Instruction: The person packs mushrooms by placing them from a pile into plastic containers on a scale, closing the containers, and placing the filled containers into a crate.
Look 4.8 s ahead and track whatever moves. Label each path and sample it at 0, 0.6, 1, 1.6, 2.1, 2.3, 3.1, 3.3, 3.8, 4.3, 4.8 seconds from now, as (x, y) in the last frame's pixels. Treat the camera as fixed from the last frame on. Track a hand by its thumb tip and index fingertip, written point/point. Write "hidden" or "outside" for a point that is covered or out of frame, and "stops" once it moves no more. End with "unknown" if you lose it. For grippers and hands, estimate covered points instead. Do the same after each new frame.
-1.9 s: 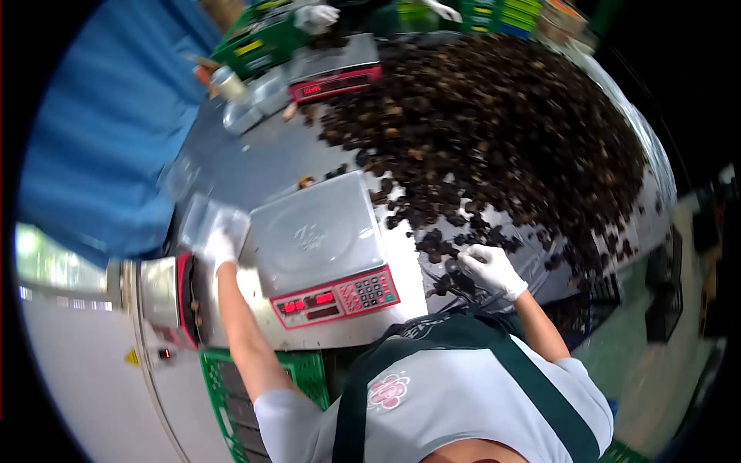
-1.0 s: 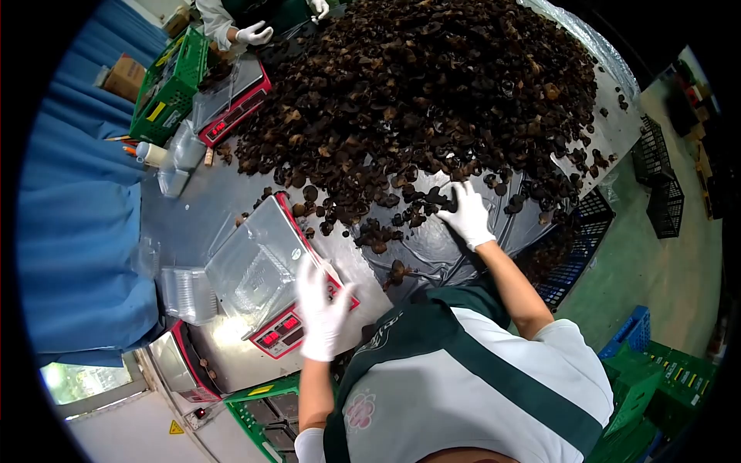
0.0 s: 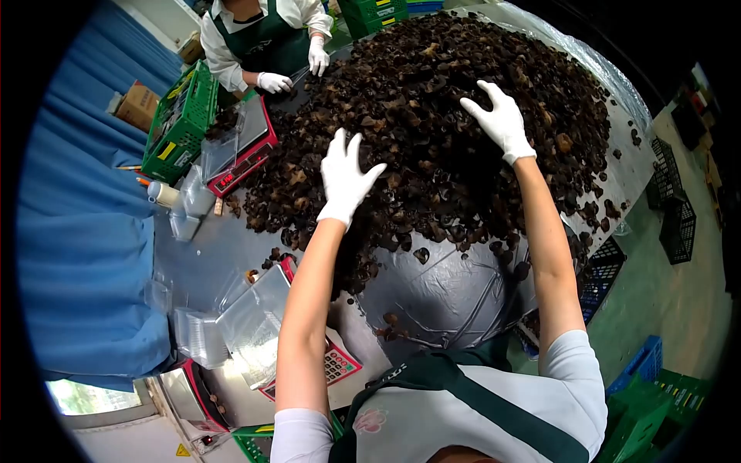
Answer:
handful of dark mushrooms: hidden hidden hidden hidden hidden (416, 317) (438, 298) (435, 308) (423, 302) (288, 341) (252, 352)
left hand: (380, 166)/(356, 134) (410, 221)/(405, 191) (387, 287)/(372, 259) (411, 335)/(406, 317) (408, 301)/(386, 271) (413, 338)/(405, 320) (429, 315)/(420, 267) (426, 316)/(427, 283) (419, 306)/(418, 281) (293, 324)/(285, 305) (269, 353)/(246, 332)
right hand: (463, 102)/(479, 83) (417, 209)/(427, 184) (436, 240)/(437, 210) (425, 328)/(422, 307) (418, 262)/(422, 237) (440, 306)/(440, 292) (454, 307)/(457, 261) (451, 317)/(448, 281) (430, 311)/(434, 276) (309, 329)/(290, 294) (269, 347)/(254, 326)

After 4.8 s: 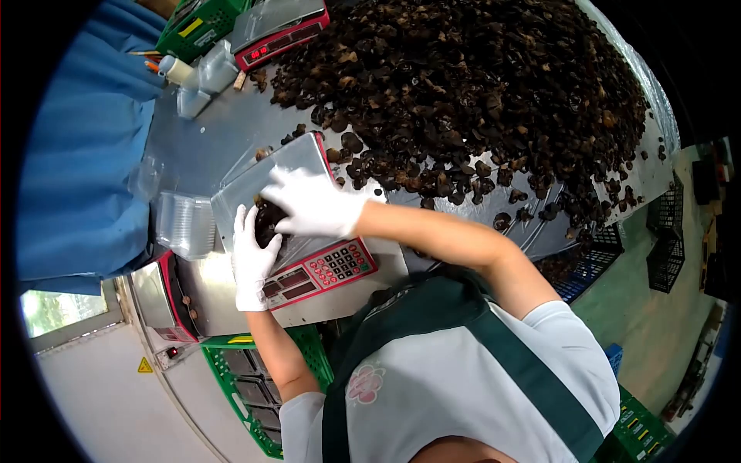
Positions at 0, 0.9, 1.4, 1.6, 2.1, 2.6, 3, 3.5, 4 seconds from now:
small handful of dark mushrooms: hidden hidden (406, 198) (380, 204) (253, 229) (275, 214) hidden hidden hidden
left hand: (276, 237)/(253, 207) (445, 253)/(451, 235) (383, 184)/(401, 176) (365, 189)/(382, 185) (255, 225)/(237, 214) (280, 218)/(265, 203) (426, 223)/(423, 199) (436, 179)/(431, 161) (449, 176)/(438, 167)
right hand: (287, 221)/(273, 192) (490, 198)/(493, 183) (412, 208)/(409, 186) (419, 209)/(422, 198) (426, 239)/(425, 234) (593, 258)/(597, 249) (474, 205)/(479, 191) (495, 201)/(485, 190) (499, 140)/(505, 140)

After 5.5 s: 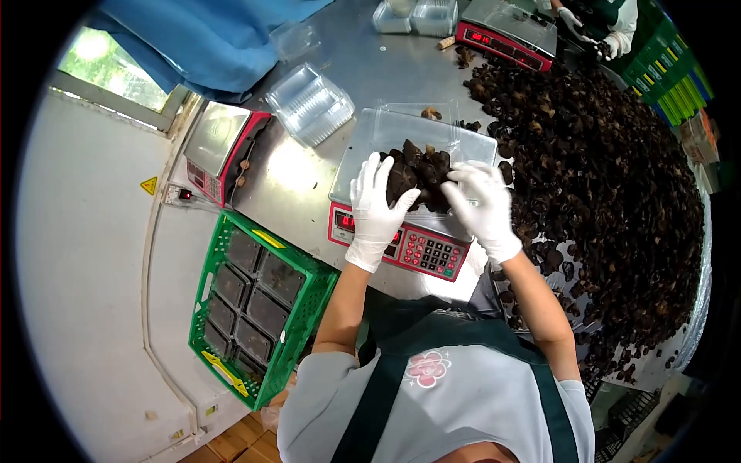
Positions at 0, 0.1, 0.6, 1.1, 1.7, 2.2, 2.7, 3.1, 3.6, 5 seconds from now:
large dark mushroom piece: hidden hidden (442, 171) (448, 177) (430, 190) (484, 222) (489, 248) (496, 248) stops
left hand: (410, 189)/(387, 159) (417, 196)/(395, 161) (411, 193)/(387, 161) (442, 204)/(426, 161) (425, 205)/(437, 166) (466, 237)/(470, 201) (498, 271)/(500, 244) (381, 187)/(380, 171) (412, 159)/(405, 141) (340, 149)/(338, 137)
right hand: (445, 191)/(453, 177) (463, 182)/(468, 174) (447, 191)/(452, 183) (467, 185)/(458, 182) (475, 199)/(462, 187) (472, 245)/(485, 203) (533, 246)/(534, 236) (563, 221)/(581, 205) (562, 228)/(564, 224) (563, 198)/(558, 187)

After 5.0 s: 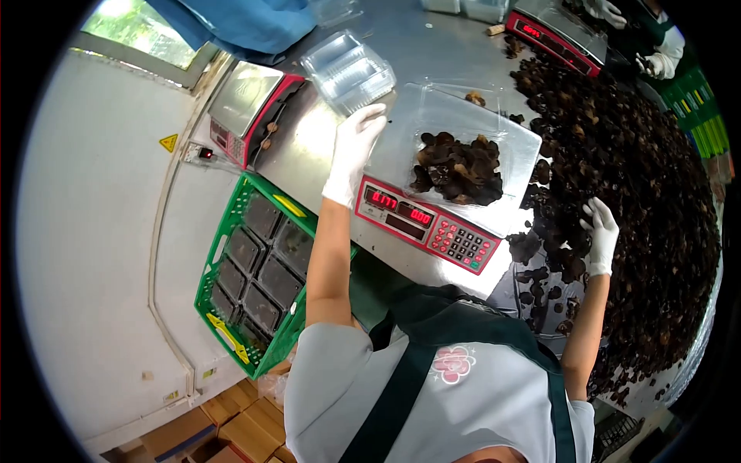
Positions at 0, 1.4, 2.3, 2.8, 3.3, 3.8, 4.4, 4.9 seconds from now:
clear plastic clamshell container: (456, 156) (462, 154) (459, 167) (455, 198) (456, 257) (452, 259) (462, 241) (271, 265)
handful of dark mushrooms: (457, 168) (457, 168) (460, 167) (456, 202) (457, 265) (452, 266) (458, 248) (273, 268)
left hand: (383, 122)/(381, 108) (407, 83)/(411, 81) (406, 191)/(407, 187) (406, 220)/(403, 206) (419, 206)/(406, 202) (415, 205)/(401, 204) (409, 242)/(406, 177) (260, 253)/(284, 244)
right hand: (597, 209)/(593, 197) (600, 276)/(606, 269) (497, 206)/(497, 205) (509, 227)/(513, 222) (524, 231)/(524, 234) (521, 230)/(520, 234) (497, 248)/(498, 241) (454, 273)/(451, 265)

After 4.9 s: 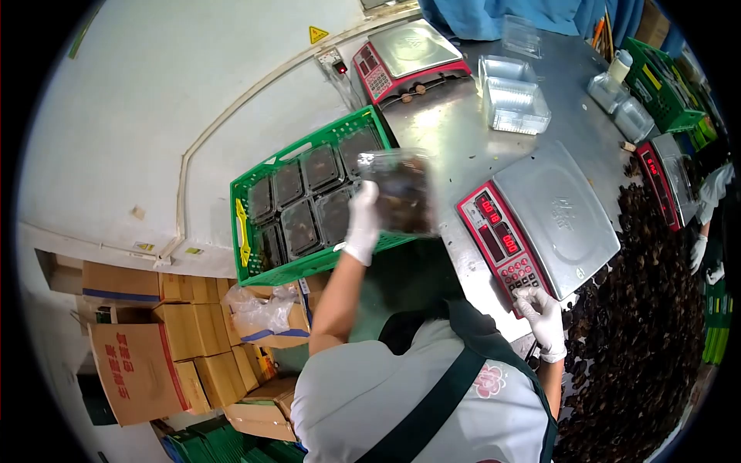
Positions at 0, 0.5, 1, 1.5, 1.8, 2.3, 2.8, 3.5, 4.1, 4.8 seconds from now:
clear plastic clamshell container: (397, 192) (269, 238) (278, 250) hidden hidden hidden hidden hidden hidden hidden
clear plastic clamshell container: hidden hidden (521, 96) (545, 84) (574, 208) (588, 241) stops
handful of dark mushrooms: (399, 196) (268, 240) (278, 250) hidden hidden hidden hidden hidden hidden hidden
left hand: (367, 178)/(389, 186) (261, 207)/(250, 212) (512, 113)/(513, 100) (547, 110)/(544, 102) (551, 228)/(553, 214) (527, 384)/(556, 387) (543, 386)/(553, 392) (640, 354)/(656, 339) (600, 376)/(607, 380) (584, 389)/(611, 383)
right hand: (518, 302)/(518, 295) (564, 326)/(561, 323) (589, 353)/(587, 351) (585, 372)/(581, 374) (572, 391)/(571, 390) (543, 419)/(555, 433) (566, 396)/(575, 408) (642, 403)/(646, 416) (601, 387)/(606, 389) (607, 404)/(616, 411)

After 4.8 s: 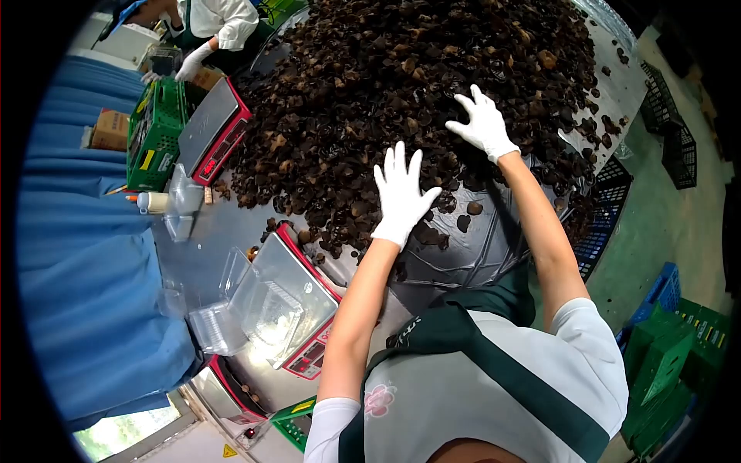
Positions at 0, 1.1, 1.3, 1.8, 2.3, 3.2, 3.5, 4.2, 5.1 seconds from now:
handful of dark mushrooms: hidden (446, 248) (449, 246) (456, 219) (465, 227) (444, 220) (343, 266) (271, 313) (271, 313)
left hand: (437, 189)/(417, 152) (427, 264)/(420, 248) (422, 283)/(412, 260) (452, 256)/(427, 206) (449, 254)/(458, 217) (441, 237)/(431, 203) (347, 280)/(323, 253) (267, 329)/(229, 314) (442, 289)/(425, 250)
right hand: (451, 127)/(458, 100) (456, 225)/(456, 213) (482, 236)/(483, 216) (474, 227)/(486, 169) (470, 238)/(476, 194) (446, 240)/(442, 201) (354, 284)/(333, 246) (293, 282)/(277, 265) (463, 261)/(460, 215)

